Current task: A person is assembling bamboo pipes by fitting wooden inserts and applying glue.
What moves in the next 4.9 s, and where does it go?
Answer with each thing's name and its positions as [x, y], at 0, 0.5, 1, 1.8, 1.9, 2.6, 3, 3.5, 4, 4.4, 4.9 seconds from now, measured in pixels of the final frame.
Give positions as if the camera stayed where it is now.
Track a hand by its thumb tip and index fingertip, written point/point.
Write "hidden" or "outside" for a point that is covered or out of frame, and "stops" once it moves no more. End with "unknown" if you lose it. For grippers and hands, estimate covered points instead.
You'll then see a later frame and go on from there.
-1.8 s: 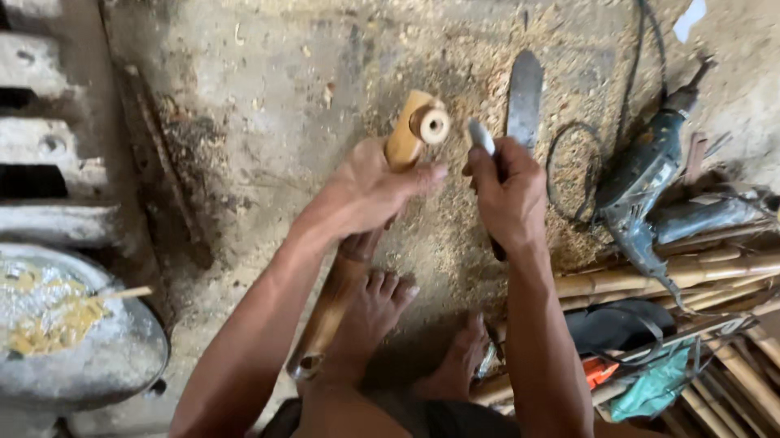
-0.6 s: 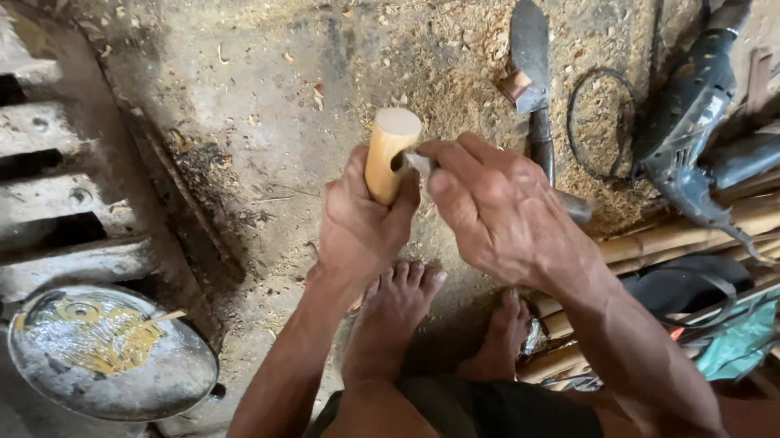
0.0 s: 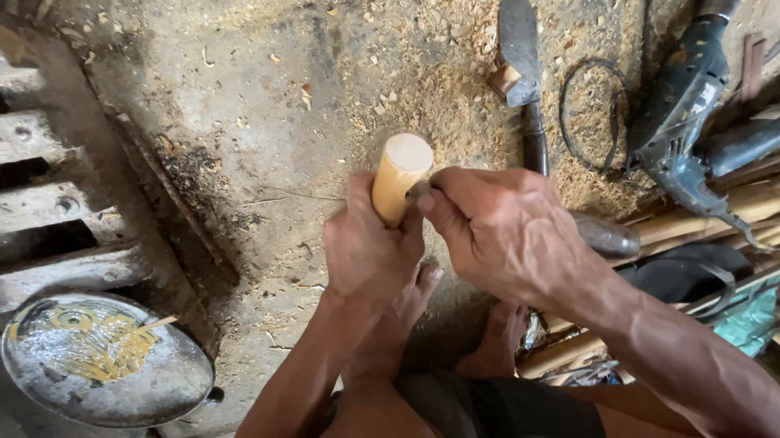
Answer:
long varnished bamboo pipe: [394, 197] [410, 197] [403, 187] [362, 218] [364, 219] [367, 215] [382, 170] [391, 151] [399, 152] [402, 139] [456, 152]
small pointed carving knife: [524, 217] [536, 232] [436, 192] [421, 141] [428, 144] [453, 185] stops
short round wooden insert: [505, 80] [505, 80] [505, 80] [505, 80] [505, 80] [462, 96] [426, 111] [428, 117] [430, 122] [434, 126] [500, 156]
left hand: [419, 195]/[382, 191] [426, 204]/[392, 194] [419, 201]/[388, 188] [409, 167]/[395, 173] [409, 168]/[392, 175] [415, 146]/[399, 144] [417, 147]/[392, 140] [419, 150]/[387, 134] [428, 159]/[395, 139] [441, 164]/[391, 145] [500, 186]/[440, 143]
right hand: [427, 194]/[456, 219] [435, 206]/[461, 227] [429, 203]/[462, 239] [418, 146]/[418, 138] [414, 147]/[415, 141] [478, 123]/[466, 74] [430, 140]/[439, 93] [425, 153]/[444, 108] [426, 152]/[446, 122] [441, 162]/[454, 133] [514, 173]/[469, 89]

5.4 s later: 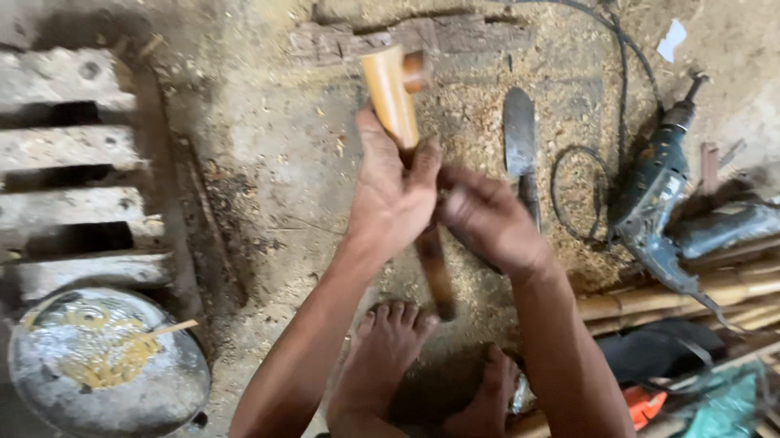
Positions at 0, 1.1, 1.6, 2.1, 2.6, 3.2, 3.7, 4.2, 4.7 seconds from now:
long varnished bamboo pipe: [414, 183] [418, 202] [427, 184] [433, 140] [456, 153] [436, 156] [448, 167] [442, 163] [448, 205]
short round wooden insert: [417, 72] [335, 107] [362, 70] [308, 91] [329, 147] [309, 141] [323, 158] [314, 154] [368, 317]
left hand: [427, 144]/[398, 114] [305, 98]/[335, 90] [317, 88]/[371, 88] [379, 129]/[361, 105] [396, 166]/[381, 149] [355, 165]/[335, 136] [302, 134]/[318, 159] [279, 128]/[338, 136] [438, 226]/[453, 221]
right hand: [436, 209]/[420, 158] [453, 228]/[416, 218] [455, 202]/[424, 182] [526, 173]/[523, 149] [540, 154]/[584, 107] [570, 156]/[575, 134] [579, 153]/[576, 133] [576, 153]/[578, 131] [529, 122]/[531, 86]

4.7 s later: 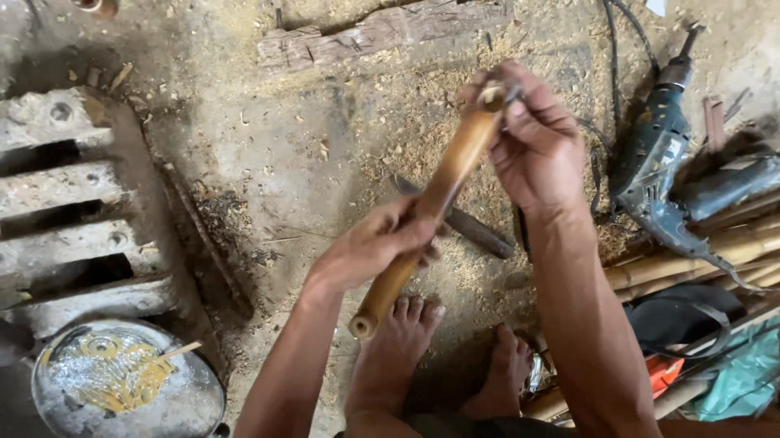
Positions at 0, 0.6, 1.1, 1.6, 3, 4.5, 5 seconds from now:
long varnished bamboo pipe: [433, 204] [353, 196] [327, 172] [321, 167] [387, 166] [376, 189] [361, 160]
small pointed carving knife: [457, 219] [457, 219] [457, 219] [457, 219] [457, 219] [457, 219] [442, 211]
short round wooden insert: [362, 326] [356, 313] [353, 287] [345, 284] [385, 267] [370, 277] [366, 282]
short round wooden insert: hidden hidden outside outside hidden [390, 49] [489, 173]
left hand: [424, 228]/[442, 218] [354, 141]/[358, 139] [313, 103]/[322, 105] [318, 109]/[317, 101] [382, 75]/[397, 63] [380, 76]/[395, 83] [349, 93]/[367, 88]
right hand: [507, 109]/[504, 72] [422, 142]/[423, 113] outside outside unknown

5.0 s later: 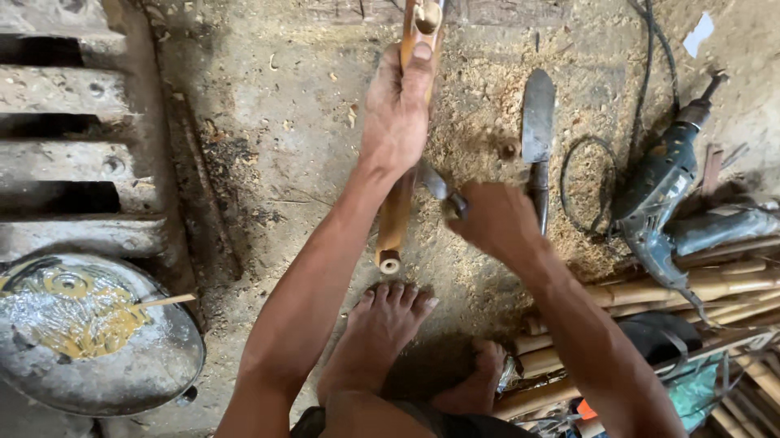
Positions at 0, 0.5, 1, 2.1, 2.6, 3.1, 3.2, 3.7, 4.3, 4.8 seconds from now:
long varnished bamboo pipe: [408, 134] [435, 147] [436, 155] [432, 163] [399, 119] [396, 114] [394, 128] [407, 151] [402, 115] [382, 122]
small pointed carving knife: [458, 204] [516, 107] [504, 103] [508, 105] [544, 118] [479, 191] [468, 221] [443, 220] stops
short round wooden insert: [389, 262] [400, 270] [407, 279] [428, 280] [433, 229] [439, 214] [424, 230] [425, 247] [421, 215] [384, 219]
short round wooden insert: [508, 150] [508, 150] [508, 150] [508, 150] [508, 150] [508, 150] [508, 150] [508, 153] [446, 199] [453, 177]
left hand: [421, 59]/[430, 59] [460, 85]/[466, 84] [466, 109]/[465, 99] [487, 100]/[493, 102] [394, 18]/[406, 44] [381, 18]/[384, 32] [393, 19]/[395, 47] [444, 44]/[434, 55] [405, 34]/[399, 48] [395, 46]/[392, 55]
right hand: [455, 209]/[463, 205] [518, 122]/[514, 126] [498, 115]/[534, 138] [490, 116]/[501, 136] [532, 123]/[528, 150] [463, 199]/[465, 202] [477, 186]/[481, 186] [503, 161]/[502, 134] [449, 210]/[434, 193] [460, 173]/[459, 177]

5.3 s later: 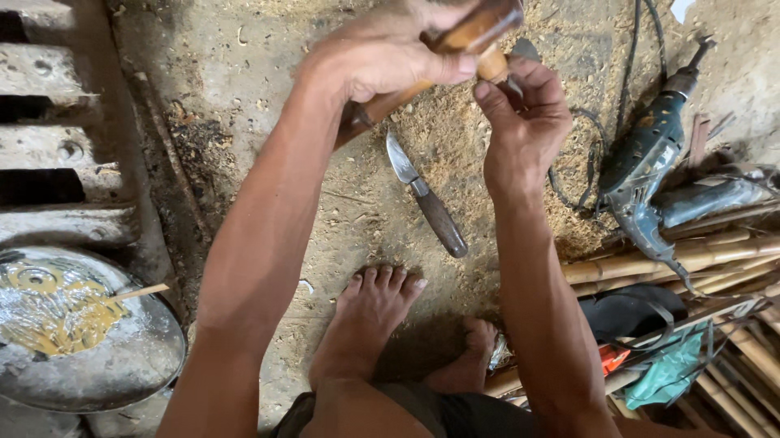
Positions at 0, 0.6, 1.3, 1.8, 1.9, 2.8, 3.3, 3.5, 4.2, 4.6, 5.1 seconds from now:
long varnished bamboo pipe: [396, 95] [396, 110] [388, 123] [358, 153] [364, 151] [377, 162] [376, 157] [380, 159] [374, 154] stops
small pointed carving knife: [425, 196] [425, 196] [425, 196] [456, 157] [469, 143] [465, 123] [459, 121] [460, 114] [456, 108] [444, 123] [444, 128]
short round wooden insert: hidden hidden [313, 242] [311, 269] [313, 266] [323, 270] [323, 269] [335, 270] stops
short round wooden insert: [491, 63] [504, 77] [469, 128] hidden hidden hidden hidden hidden hidden hidden hidden
left hand: [472, 70]/[488, 28] [478, 74]/[508, 40] [436, 43]/[443, 62] [403, 79]/[412, 58] [413, 97]/[419, 73] [444, 121]/[425, 102] [440, 110]/[417, 89] [443, 105]/[422, 96] [442, 103]/[419, 93] [433, 126]/[422, 85] [428, 136]/[420, 82]
right hand: [477, 89]/[507, 68] [492, 96]/[524, 79] [459, 135]/[478, 126] [449, 166]/[439, 151] [461, 148]/[452, 148] [438, 136]/[435, 105] [442, 134]/[438, 99] [443, 129]/[437, 96] [441, 121]/[444, 63] [430, 136]/[419, 97] [421, 146]/[415, 96]

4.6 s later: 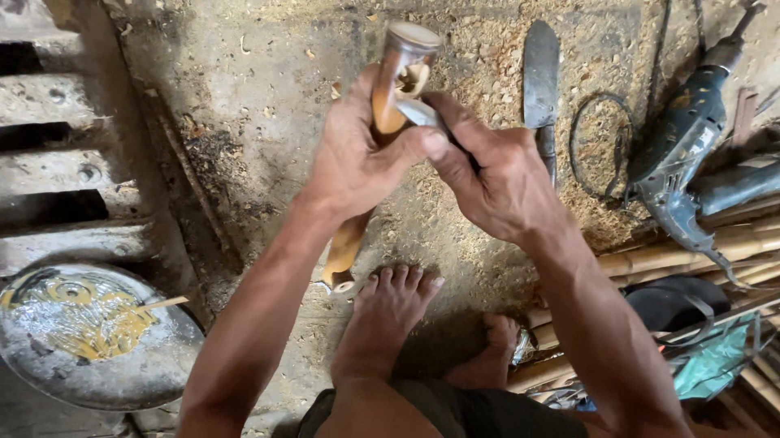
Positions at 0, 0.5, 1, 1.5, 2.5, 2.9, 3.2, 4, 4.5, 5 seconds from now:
long varnished bamboo pipe: [372, 164] [377, 166] [384, 165] [386, 166] [390, 161] [395, 172] [387, 170] [427, 124] [431, 119] [418, 117]
small pointed carving knife: [448, 134] [448, 140] [455, 124] [450, 138] [465, 128] [467, 120] [466, 117] [478, 105] [467, 97] [524, 175]
short round wooden insert: [342, 282] [342, 284] [376, 283] [373, 280] [367, 282] [366, 286] [337, 291] hidden hidden hidden
left hand: [438, 137]/[426, 91] [432, 148]/[424, 88] [429, 128]/[423, 84] [430, 148]/[418, 92] [446, 131]/[431, 99] [449, 116]/[435, 104] [481, 124]/[445, 126] [485, 96]/[451, 133] [476, 101]/[452, 140] [443, 129]/[429, 100]
right hand: [435, 147]/[424, 103] [426, 157]/[420, 103] [438, 143]/[432, 94] [433, 154]/[425, 112] [446, 142]/[446, 101] [459, 133]/[462, 91] [494, 135]/[492, 111] [496, 115]/[509, 91] [492, 109]/[497, 92] [503, 146]/[508, 161]

